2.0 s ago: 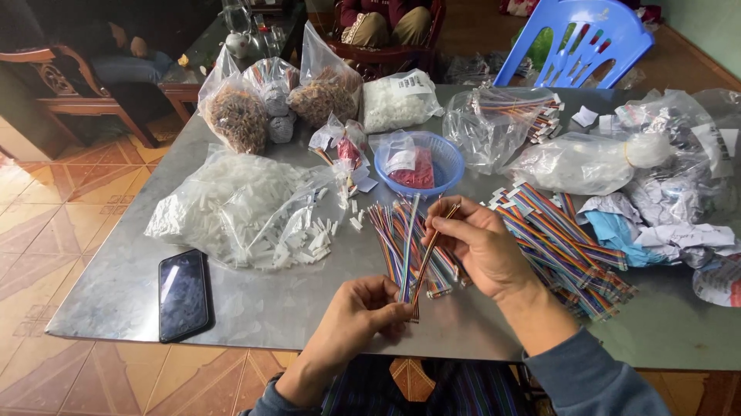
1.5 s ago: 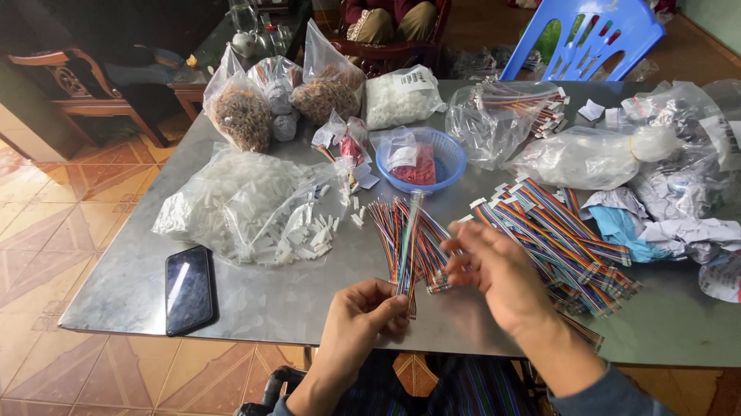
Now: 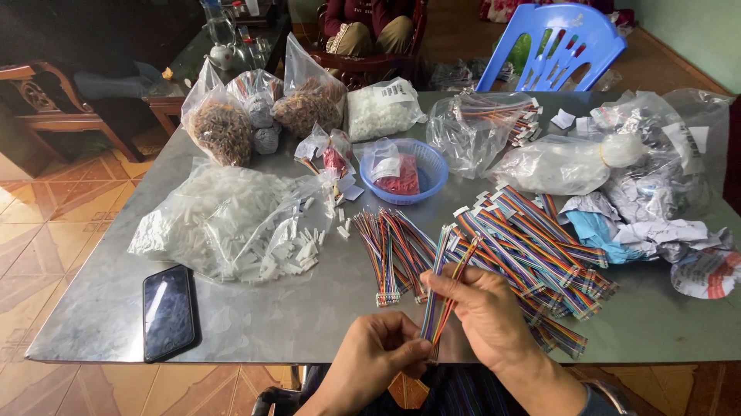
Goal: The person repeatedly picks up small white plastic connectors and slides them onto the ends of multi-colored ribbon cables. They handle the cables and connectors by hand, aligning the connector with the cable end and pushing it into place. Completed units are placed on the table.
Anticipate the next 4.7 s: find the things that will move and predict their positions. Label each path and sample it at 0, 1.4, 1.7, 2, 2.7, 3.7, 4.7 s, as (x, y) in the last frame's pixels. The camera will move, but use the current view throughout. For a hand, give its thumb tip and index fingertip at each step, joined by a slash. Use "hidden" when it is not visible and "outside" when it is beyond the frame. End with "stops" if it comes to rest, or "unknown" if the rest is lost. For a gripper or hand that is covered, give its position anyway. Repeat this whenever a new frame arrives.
rainbow ribbon cable: (440, 298) (435, 342) (447, 340) (445, 344) (418, 293) (414, 296) (419, 299)
small white plastic connector: hidden hidden (344, 227) (357, 241) (392, 279) (400, 292) (404, 296)
left hand: (434, 345)/(424, 350) (401, 297)/(391, 314) (359, 268)/(361, 258) (347, 240)/(347, 227) (397, 284)/(398, 280) (397, 292)/(405, 278) (397, 298)/(407, 283)
right hand: (429, 279)/(434, 280) (400, 310)/(403, 324) (410, 307)/(415, 311) (402, 312)/(411, 326) (420, 300)/(423, 311) (411, 303)/(411, 312) (417, 307)/(425, 322)

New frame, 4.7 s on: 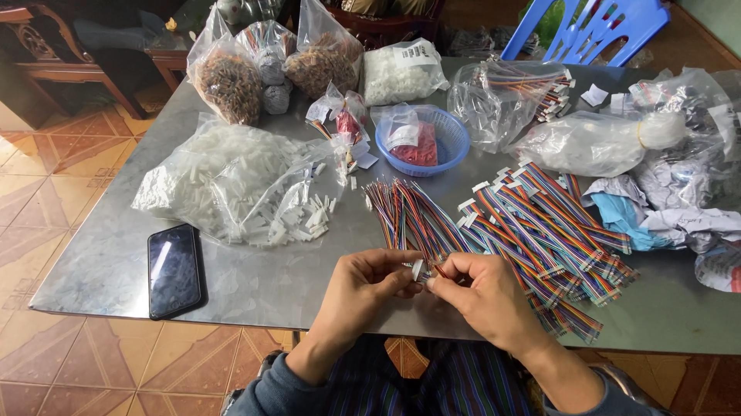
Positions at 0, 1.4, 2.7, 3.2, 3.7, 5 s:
rainbow ribbon cable: (432, 274) (429, 273) (430, 275) (425, 287) (430, 257) (447, 339)
small white plastic connector: (417, 269) (417, 271) (423, 268) (432, 263) (420, 190) (401, 277)
left hand: (410, 271)/(421, 256) (411, 275)/(424, 263) (421, 271)/(419, 287) (412, 271)/(421, 283) (446, 308)/(442, 319) (427, 282)/(419, 259)
right hand: (429, 281)/(437, 297) (427, 281)/(425, 291) (425, 282)/(420, 292) (431, 275)/(427, 281) (436, 302)/(432, 295) (423, 286)/(435, 302)

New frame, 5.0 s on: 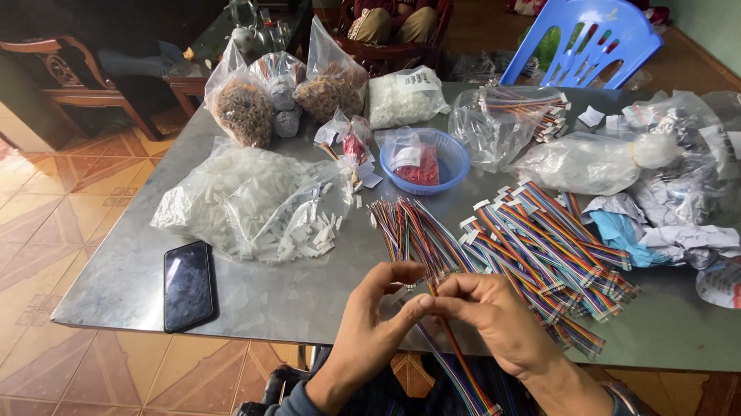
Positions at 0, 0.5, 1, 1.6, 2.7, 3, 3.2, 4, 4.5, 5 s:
rainbow ribbon cable: (449, 352) (448, 360) (450, 354) (464, 353) (468, 352) (467, 351) (468, 351) (471, 347) (474, 344) (479, 345)
small white plastic connector: (404, 291) hidden hidden hidden (419, 287) stops
left hand: (429, 296)/(422, 275) (429, 301)/(418, 313) (432, 297)/(415, 304) (423, 290)/(415, 305) (413, 286)/(418, 282) (415, 286)/(420, 285) (416, 288)/(421, 286) (419, 294)/(419, 284) stops
right hand: (426, 301)/(438, 317) (419, 317)/(424, 325) (423, 312)/(430, 319) (428, 308)/(437, 318) (435, 295)/(432, 305) stops

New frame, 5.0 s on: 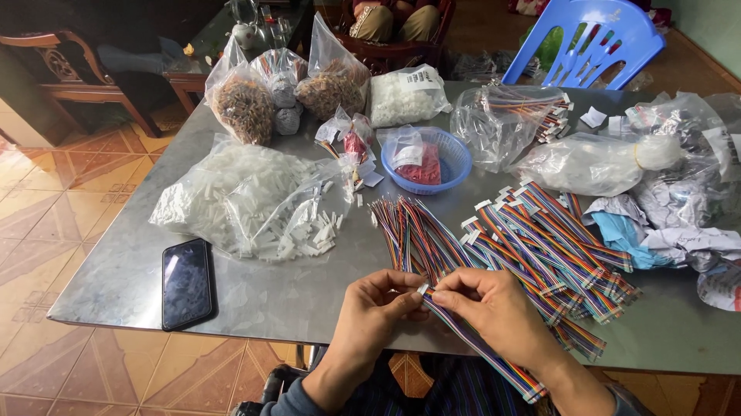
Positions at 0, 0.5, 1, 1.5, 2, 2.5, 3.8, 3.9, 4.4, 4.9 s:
rainbow ribbon cable: (479, 344) (471, 346) (462, 333) (439, 315) (431, 294) (450, 335) hidden hidden hidden hidden
rainbow ribbon cable: hidden hidden hidden hidden hidden hidden (410, 282) (407, 280) (421, 256) (425, 247)
left hand: (420, 293)/(423, 283) (415, 286)/(421, 289) (415, 280)/(421, 298) (421, 287)/(421, 302) (411, 275)/(409, 297) (407, 274)/(404, 298) (418, 287)/(413, 284) (417, 288)/(410, 287) (427, 279)/(430, 293) (425, 302)/(418, 310)
right hand: (433, 296)/(432, 303) (431, 292)/(433, 308) (428, 295)/(429, 308) (429, 296)/(428, 309) (426, 299)/(434, 308) (420, 309)/(432, 322) (466, 287)/(478, 259) (470, 274)/(473, 257) (446, 287)/(441, 266) (423, 302)/(421, 302)

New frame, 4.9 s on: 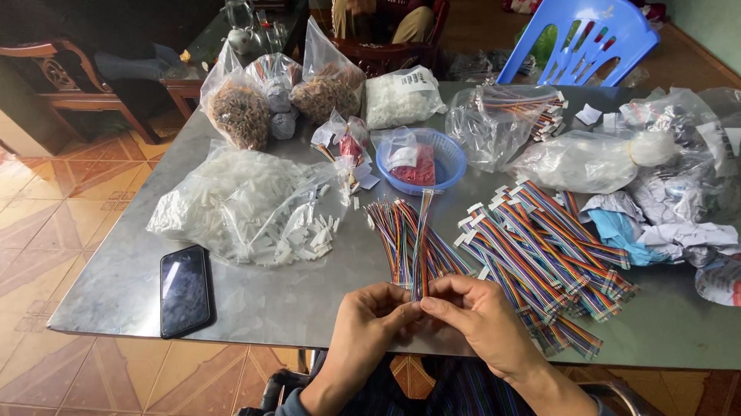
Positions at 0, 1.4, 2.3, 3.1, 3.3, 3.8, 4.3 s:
rainbow ribbon cable: (421, 248) (440, 264) (454, 281) (445, 274) (439, 271) (458, 279) (467, 289)
left hand: (422, 303)/(415, 311) (429, 310)/(428, 313) (434, 321)/(426, 325) (435, 320)/(428, 324) (431, 316)/(430, 321) (440, 326)/(431, 329) (450, 347)/(438, 350)
right hand: (421, 304)/(419, 303) (427, 303)/(424, 296) (436, 284)/(441, 285) (429, 300)/(437, 304) (423, 305)/(428, 311) (446, 277)/(455, 275) (469, 249)/(474, 250)

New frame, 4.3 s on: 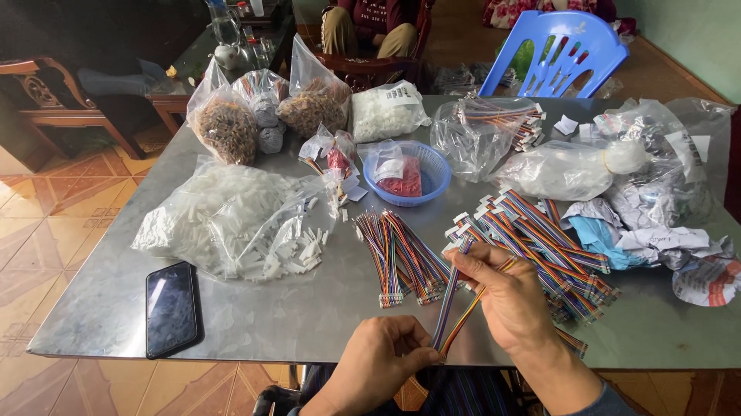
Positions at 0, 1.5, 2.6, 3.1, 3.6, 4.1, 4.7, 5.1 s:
rainbow ribbon cable: (454, 298) (453, 346) (462, 339) (433, 291) (428, 296) (433, 291) (426, 292) (425, 292)
left hand: (439, 357)/(427, 360) (396, 290)/(373, 265) (367, 285)/(362, 284) (400, 290)/(395, 281) (405, 297)/(403, 311) (395, 287)/(405, 286) (399, 288)/(406, 278) (401, 291)/(407, 280)
right hand: (454, 259)/(460, 259) (412, 306)/(418, 320) (419, 300)/(423, 315) (423, 297)/(433, 314) (416, 305)/(428, 321) (422, 297)/(429, 313) (417, 300)/(414, 311) (416, 302)/(413, 309)

